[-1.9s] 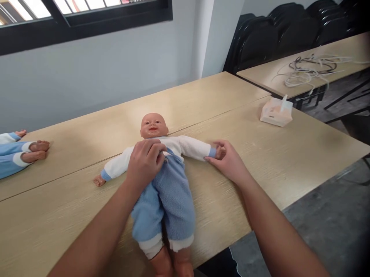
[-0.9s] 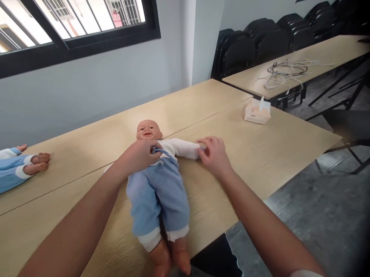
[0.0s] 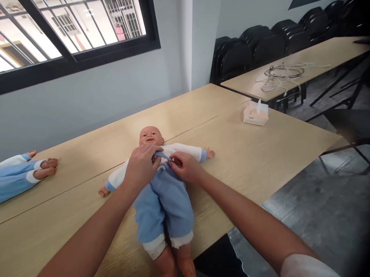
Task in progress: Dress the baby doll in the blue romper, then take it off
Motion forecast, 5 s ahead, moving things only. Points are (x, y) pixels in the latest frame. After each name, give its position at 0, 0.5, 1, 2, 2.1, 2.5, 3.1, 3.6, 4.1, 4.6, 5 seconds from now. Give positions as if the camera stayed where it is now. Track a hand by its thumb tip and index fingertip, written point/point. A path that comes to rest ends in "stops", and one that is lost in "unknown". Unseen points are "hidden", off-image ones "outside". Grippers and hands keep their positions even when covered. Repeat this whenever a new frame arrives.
baby doll in white top: (160, 171) (159, 171) (158, 171) (159, 172) (159, 172) (159, 172) (157, 172) (158, 172) (153, 174) stops
blue romper with bib: (164, 195) (164, 195) (163, 195) (163, 196) (162, 197) (162, 196) (162, 197) (162, 198) (159, 204) stops
left hand: (158, 155)/(162, 152) (159, 159)/(161, 157) (158, 160)/(160, 159) (159, 158)/(160, 154) (158, 159)/(160, 153) (154, 159)/(156, 157) (169, 169)/(163, 169) (164, 170)/(162, 165) (173, 179)/(171, 174) (163, 176)/(161, 171) (160, 178)/(161, 172)
right hand: (171, 163)/(170, 160) (192, 156)/(198, 148) (189, 143)/(193, 132) (167, 159)/(167, 161) (168, 161)/(167, 161) (172, 160)/(169, 162) (169, 155)/(170, 160) (174, 158)/(180, 161) (163, 151)/(173, 157) (174, 154)/(177, 156) (177, 150)/(180, 155)

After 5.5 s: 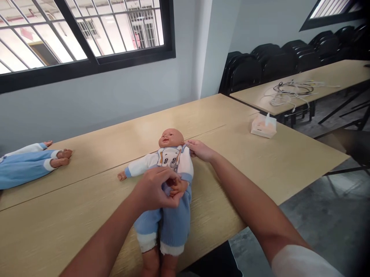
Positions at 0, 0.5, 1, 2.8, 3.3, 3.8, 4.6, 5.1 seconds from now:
blue romper with bib: (166, 206) (152, 193) (152, 196) (155, 188) (159, 188) (161, 183) (164, 182) (164, 183)
left hand: (174, 190)/(177, 183) (147, 153)/(150, 154) (153, 160)/(154, 159) (152, 228)/(167, 206) (161, 224)/(172, 204) (161, 205)/(167, 199) (145, 221)/(145, 217) (143, 226)/(147, 226)
right hand: (183, 142)/(184, 149) (185, 152)/(179, 155) (179, 168)/(185, 163) (206, 179)/(201, 174) (189, 174)/(186, 173) (189, 172)/(190, 162) (182, 233)/(180, 234) (160, 247)/(152, 241)

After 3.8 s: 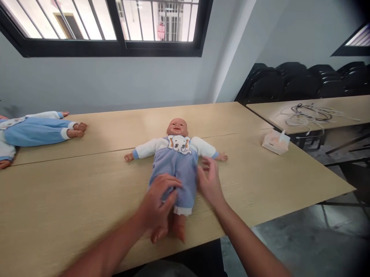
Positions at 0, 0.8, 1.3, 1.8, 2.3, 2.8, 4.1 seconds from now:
left hand: (172, 191)/(178, 187) (150, 203)/(150, 200) (149, 207)/(152, 208) unknown
right hand: (200, 168)/(202, 159) (186, 221)/(183, 221) (162, 229)/(156, 221) (156, 235)/(150, 226) (152, 239)/(149, 230) (184, 218)/(179, 218) (159, 215)/(150, 191)

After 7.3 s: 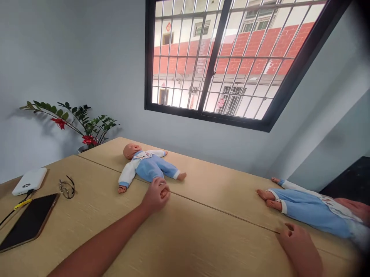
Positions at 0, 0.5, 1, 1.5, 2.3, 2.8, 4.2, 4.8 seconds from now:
baby doll in white top: (145, 165) (194, 205) (209, 226) (202, 221) (194, 214) (188, 215) (199, 228) (205, 221)
blue romper with bib: (152, 168) (201, 221) (215, 254) (207, 249) (198, 240) (194, 242) (206, 261) (207, 244)
left hand: (168, 192)/(168, 191) outside outside (182, 210)/(184, 204) (182, 201)/(181, 197) (182, 206)/(179, 202) (173, 232)/(179, 225) (185, 248)/(195, 235)
right hand: (283, 229)/(279, 221) (284, 230)/(280, 227) (282, 232)/(278, 229) (282, 232)/(278, 230) (208, 197)/(202, 195) unknown

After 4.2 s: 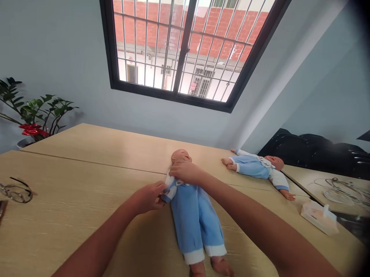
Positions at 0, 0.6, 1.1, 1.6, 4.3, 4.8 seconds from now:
baby doll in white top: (186, 191) (188, 186) (186, 188) (190, 186) (183, 183) (181, 178)
blue romper with bib: (193, 212) (190, 201) (188, 202) (191, 195) hidden hidden
left hand: (162, 202)/(166, 195) (172, 211)/(179, 200) unknown
right hand: (175, 178)/(171, 178) (175, 171)/(173, 171) (173, 173)/(172, 174) (204, 176)/(199, 176) unknown

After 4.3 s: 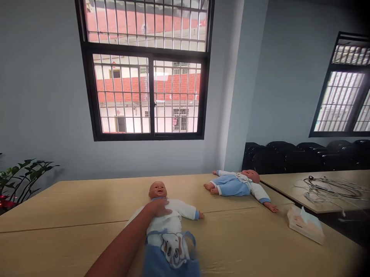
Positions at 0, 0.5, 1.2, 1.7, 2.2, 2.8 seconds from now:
baby doll in white top: (164, 223) (162, 217) (159, 237) (157, 233) stops
blue romper with bib: hidden hidden outside (173, 193) (166, 175) (160, 246)
left hand: (172, 212)/(170, 203) (168, 205)/(168, 199) (163, 218)/(167, 214) (144, 202)/(143, 191) (130, 175)/(128, 166) (144, 252)/(147, 246)

